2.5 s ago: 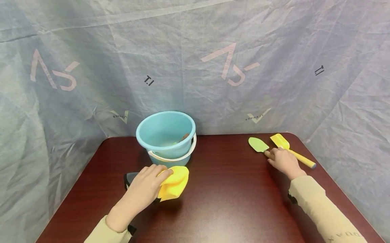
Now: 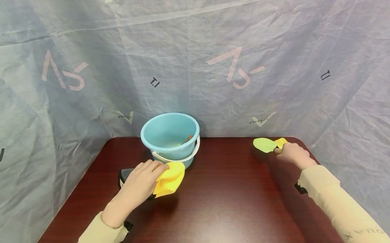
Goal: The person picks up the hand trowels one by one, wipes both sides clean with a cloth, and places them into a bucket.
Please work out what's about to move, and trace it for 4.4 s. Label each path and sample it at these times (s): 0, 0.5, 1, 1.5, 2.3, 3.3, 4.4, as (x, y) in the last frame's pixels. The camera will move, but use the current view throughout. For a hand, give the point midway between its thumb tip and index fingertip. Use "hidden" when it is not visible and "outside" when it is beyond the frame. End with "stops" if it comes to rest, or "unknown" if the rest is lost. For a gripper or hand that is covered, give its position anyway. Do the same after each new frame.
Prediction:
yellow cloth with black trim: (164, 179) (163, 176) (162, 170) (165, 163) (180, 155) (197, 168) (194, 173)
green trowel with wooden handle: hidden (274, 143) (268, 142) (254, 152) (231, 174) (222, 177) (220, 180)
left hand: (162, 172) (162, 168) (161, 162) (164, 156) (181, 149) (204, 167) (203, 177)

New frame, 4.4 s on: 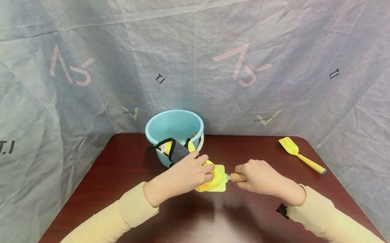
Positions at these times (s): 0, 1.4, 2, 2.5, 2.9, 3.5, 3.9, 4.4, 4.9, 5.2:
yellow cloth with black trim: (198, 171) (181, 171) (172, 165) (182, 158) (194, 158) (205, 162) (204, 164) (202, 166) (195, 168) (191, 170)
green trowel with wooden handle: (224, 178) (232, 178) (234, 177) (231, 177) (228, 175) (225, 173) (224, 173) (223, 172) (224, 173) (226, 175)
left hand: (207, 174) (186, 172) (176, 164) (184, 155) (197, 154) (213, 162) (213, 166) (210, 167) (204, 170) (202, 172)
right hand: (244, 181) (254, 182) (254, 182) (252, 181) (248, 180) (242, 178) (240, 178) (240, 178) (242, 179) (241, 182)

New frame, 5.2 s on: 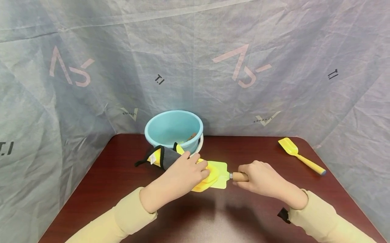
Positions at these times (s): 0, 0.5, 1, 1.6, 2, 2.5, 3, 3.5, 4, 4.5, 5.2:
yellow cloth with black trim: (191, 171) (186, 173) (178, 175) (167, 176) (157, 170) (163, 160) (185, 159) (198, 165) (201, 171) (201, 173) (193, 175)
left hand: (202, 173) (194, 174) (185, 175) (172, 175) (161, 168) (166, 157) (187, 158) (205, 164) (212, 175) (210, 177) (202, 178)
right hand: (241, 183) (245, 186) (248, 187) (249, 186) (249, 185) (246, 186) (245, 181) (240, 182) (241, 181) (241, 182) (245, 182)

